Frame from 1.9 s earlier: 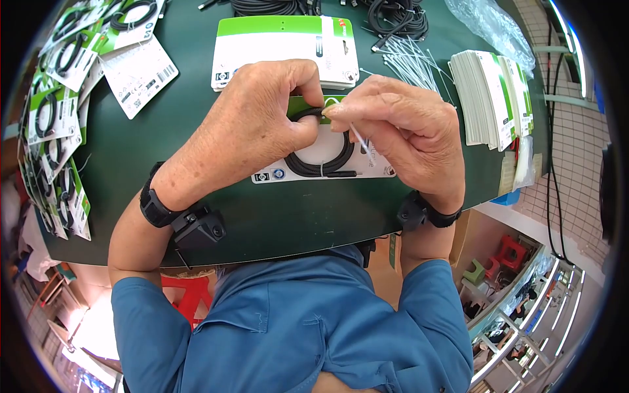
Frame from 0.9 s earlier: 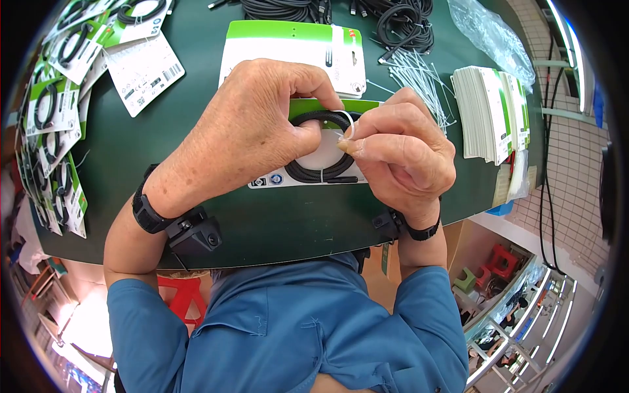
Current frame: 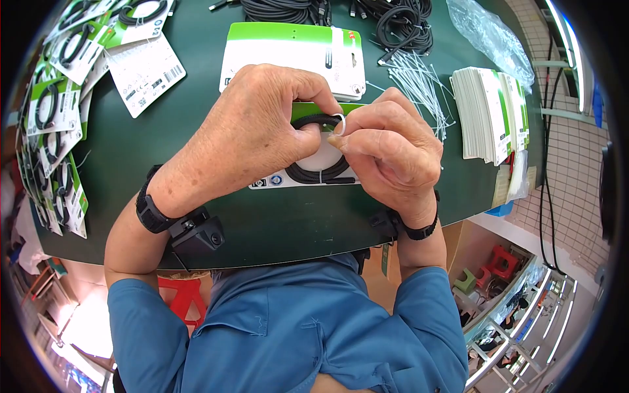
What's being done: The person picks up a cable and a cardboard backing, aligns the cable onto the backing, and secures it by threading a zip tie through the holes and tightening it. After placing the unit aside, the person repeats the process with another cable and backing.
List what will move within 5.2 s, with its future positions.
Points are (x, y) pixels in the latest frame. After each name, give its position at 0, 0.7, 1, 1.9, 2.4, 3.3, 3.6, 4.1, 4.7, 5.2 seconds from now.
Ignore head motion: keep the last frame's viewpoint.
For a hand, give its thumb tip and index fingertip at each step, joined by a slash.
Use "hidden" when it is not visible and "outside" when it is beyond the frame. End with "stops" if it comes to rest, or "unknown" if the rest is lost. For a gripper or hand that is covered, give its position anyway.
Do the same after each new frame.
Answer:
green and white backing card: (319, 148) (328, 149) (326, 155) (350, 145) (351, 146) (356, 177) (356, 174) (346, 119) (347, 114) (341, 89)
coiled black cable: (318, 149) (314, 146) (320, 153) (324, 150) (325, 151) (331, 169) (330, 167) (324, 126) (342, 119) (344, 100)
white zip tie: (342, 122) (328, 120) (336, 124) (317, 118) (321, 119) (333, 133) (334, 129) (311, 109) hidden hidden
left hand: (309, 125)/(325, 108) (312, 126)/(320, 107) (317, 133)/(326, 114) (296, 121)/(324, 106) (299, 124)/(325, 109) (328, 171)/(357, 142) (326, 173)/(341, 146) (305, 118)/(312, 94) (336, 106)/(363, 46) (330, 79)/(312, 27)
right hand: (334, 137)/(348, 142) (339, 139)/(327, 126) (339, 152)/(328, 133) (355, 124)/(341, 93) (354, 137)/(333, 109) (349, 106)/(355, 109) (351, 107)/(358, 109) (404, 78)/(398, 71) (346, 144)/(353, 95) (372, 104)/(369, 83)

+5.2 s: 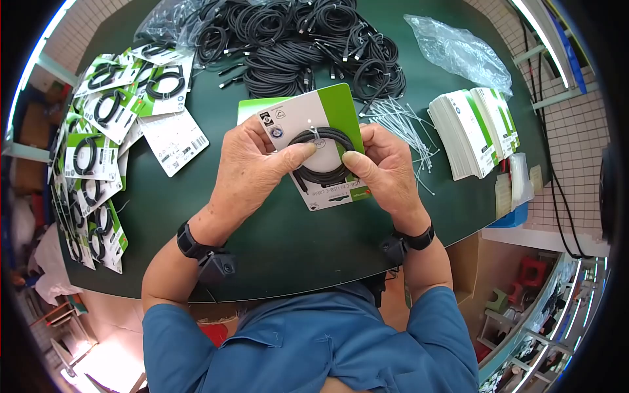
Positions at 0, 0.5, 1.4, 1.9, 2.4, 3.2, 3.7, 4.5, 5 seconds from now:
green and white backing card: (319, 149) (322, 164) (321, 161) (315, 156) (319, 150) (325, 169) (287, 133) (302, 134) (301, 136)
coiled black cable: (322, 156) (324, 169) (320, 165) (318, 157) (320, 157) (332, 177) (304, 129) (309, 140) (308, 140)
white zip tie: hidden hidden hidden (343, 156) (345, 159) (331, 118) (318, 85) stops
left hand: (309, 145)/(294, 105) (316, 157)/(312, 140) (312, 159)/(305, 135) (306, 146)/(307, 124) (310, 148)/(310, 124) (320, 186)/(320, 154) (290, 145)/(281, 116) (300, 152)/(293, 127) (298, 154)/(293, 127)
right hand: (342, 156)/(340, 140) (334, 153)/(341, 132) (366, 138)/(364, 134) (374, 135)/(375, 125) (369, 134)/(375, 134) (357, 145)/(366, 143) (377, 131)/(385, 131) (366, 137)/(377, 136) (369, 143)/(376, 143)

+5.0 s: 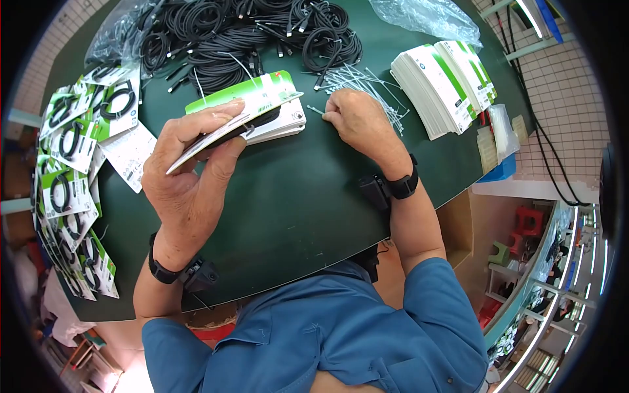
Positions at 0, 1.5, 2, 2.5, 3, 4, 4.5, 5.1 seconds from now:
green and white backing card: (236, 126) (253, 122) (250, 123) (249, 121) (248, 122) (244, 120) (255, 163) (279, 173)
coiled black cable: (244, 128) hidden hidden hidden hidden hidden hidden (281, 187)
white zip tie: (241, 65) (265, 78) (272, 80) hidden hidden (278, 90) (288, 109) (311, 185)
white zip tie: (322, 113) (338, 124) (329, 148) (324, 146) (318, 145) (296, 172) (327, 179) (290, 97)
left hand: (237, 145)/(224, 118) (257, 141)/(246, 136) (254, 146)/(247, 142) (252, 148)/(248, 143) (257, 149)/(250, 145) (256, 153)/(248, 151) (274, 196)/(270, 188) (261, 156)/(273, 143)
right hand: (329, 115)/(336, 114) (332, 131)/(339, 117) (321, 161)/(329, 141) (321, 148)/(323, 137) (311, 152)/(318, 141) (284, 161)/(277, 158) (304, 196)/(300, 178) (331, 124)/(322, 106)

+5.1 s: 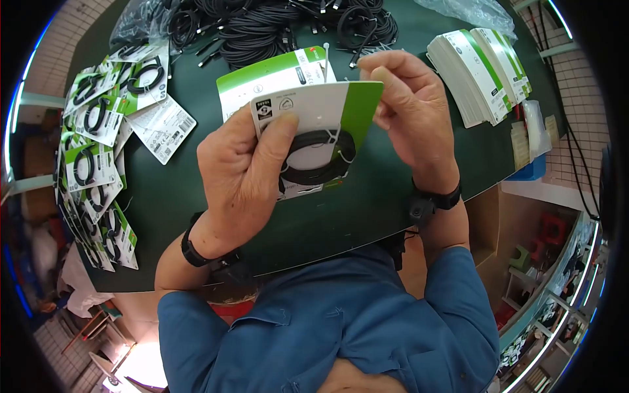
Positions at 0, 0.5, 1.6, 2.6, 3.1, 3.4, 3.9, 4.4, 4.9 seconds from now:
green and white backing card: (313, 142) (293, 135) (300, 141) (297, 119) (293, 119) (294, 119) (298, 125) (315, 138) (316, 142)
coiled black cable: (314, 157) (294, 133) (298, 139) (299, 119) (298, 118) (298, 118) (301, 122) (313, 138) (316, 141)
white zip tie: (326, 65) (301, 107) (296, 118) (307, 117) (304, 117) (304, 119) (306, 128) (326, 101) (328, 85)
left hand: (294, 123)/(308, 112) (260, 84)/(285, 82) (277, 93)/(297, 96) (278, 100)/(287, 78) (276, 99)/(284, 80) (276, 99)/(284, 80) (281, 103)/(288, 84) (303, 120)/(308, 99) (305, 123)/(312, 101)
right hand: (369, 95)/(359, 78) (314, 129)/(309, 119) (304, 122)/(298, 119) (311, 139)/(323, 136) (312, 151)/(327, 146) (310, 158)/(323, 153) (308, 144)/(314, 140) (320, 113)/(319, 98) (330, 86)/(328, 76)

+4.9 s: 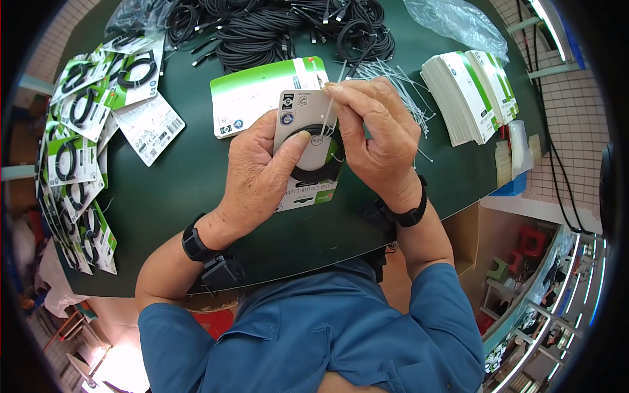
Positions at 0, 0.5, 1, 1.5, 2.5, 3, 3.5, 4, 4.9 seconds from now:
green and white backing card: (313, 155) (313, 152) (311, 151) (313, 151) (312, 149) (309, 148) (326, 159) (329, 166) (328, 173)
coiled black cable: (313, 154) (311, 153) (309, 151) (309, 152) (306, 151) (306, 152) (321, 167) (326, 172) (323, 179)
white zip tie: hidden hidden hidden hidden hidden hidden (347, 178) (353, 184) (348, 194)
white zip tie: (332, 98) (327, 147) (325, 144) (324, 145) (326, 143) (325, 128) (336, 153) (341, 160) (336, 159)
left hand: (303, 135)/(311, 113) (302, 134)/(311, 110) (299, 134)/(307, 111) (300, 135)/(307, 112) (301, 137)/(305, 109) (301, 138)/(305, 112) (310, 147)/(309, 108) (318, 159)/(317, 120) (318, 165)/(321, 128)
right hand: (333, 99)/(334, 90) (328, 142)/(324, 135) (332, 131)/(330, 126) (328, 131)/(327, 126) (329, 126)/(325, 119) (331, 122)/(325, 107) (351, 97)/(338, 95) (352, 127)/(335, 125) (327, 110)/(335, 117)

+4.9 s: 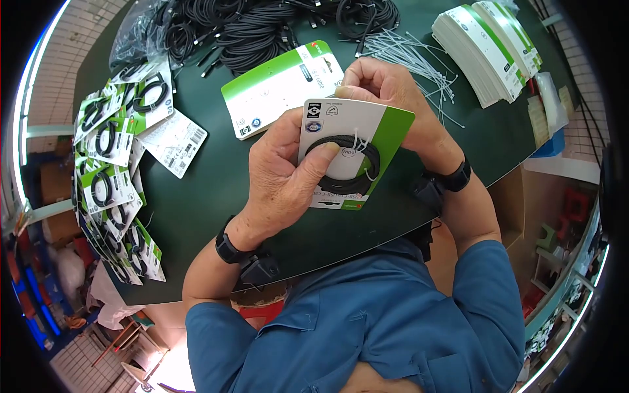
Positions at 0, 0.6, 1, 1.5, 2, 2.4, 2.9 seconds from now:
green and white backing card: (346, 157) (332, 163) (311, 140) (315, 142) (334, 107) (334, 106) (347, 108)
coiled black cable: (342, 164) (329, 170) (311, 143) (310, 138) (329, 99) (329, 101) (342, 96)
white zip tie: (371, 176) (358, 180) (341, 146) hidden hidden hidden hidden
white zip tie: (356, 140) (339, 143) (309, 112) (304, 108) (329, 69) (329, 72) (341, 59)
left hand: (333, 151)/(331, 113) (338, 149)/(323, 116) (302, 111)/(290, 87) (294, 104)/(285, 81) (343, 145)/(338, 119) (345, 140)/(338, 126) (336, 116)/(288, 59)
right hand: (334, 92)/(347, 98) (331, 97)/(348, 95) (355, 64)/(356, 64) (314, 118)/(309, 111) (347, 77)/(335, 72) (346, 78)/(335, 74) (362, 64)/(343, 64)

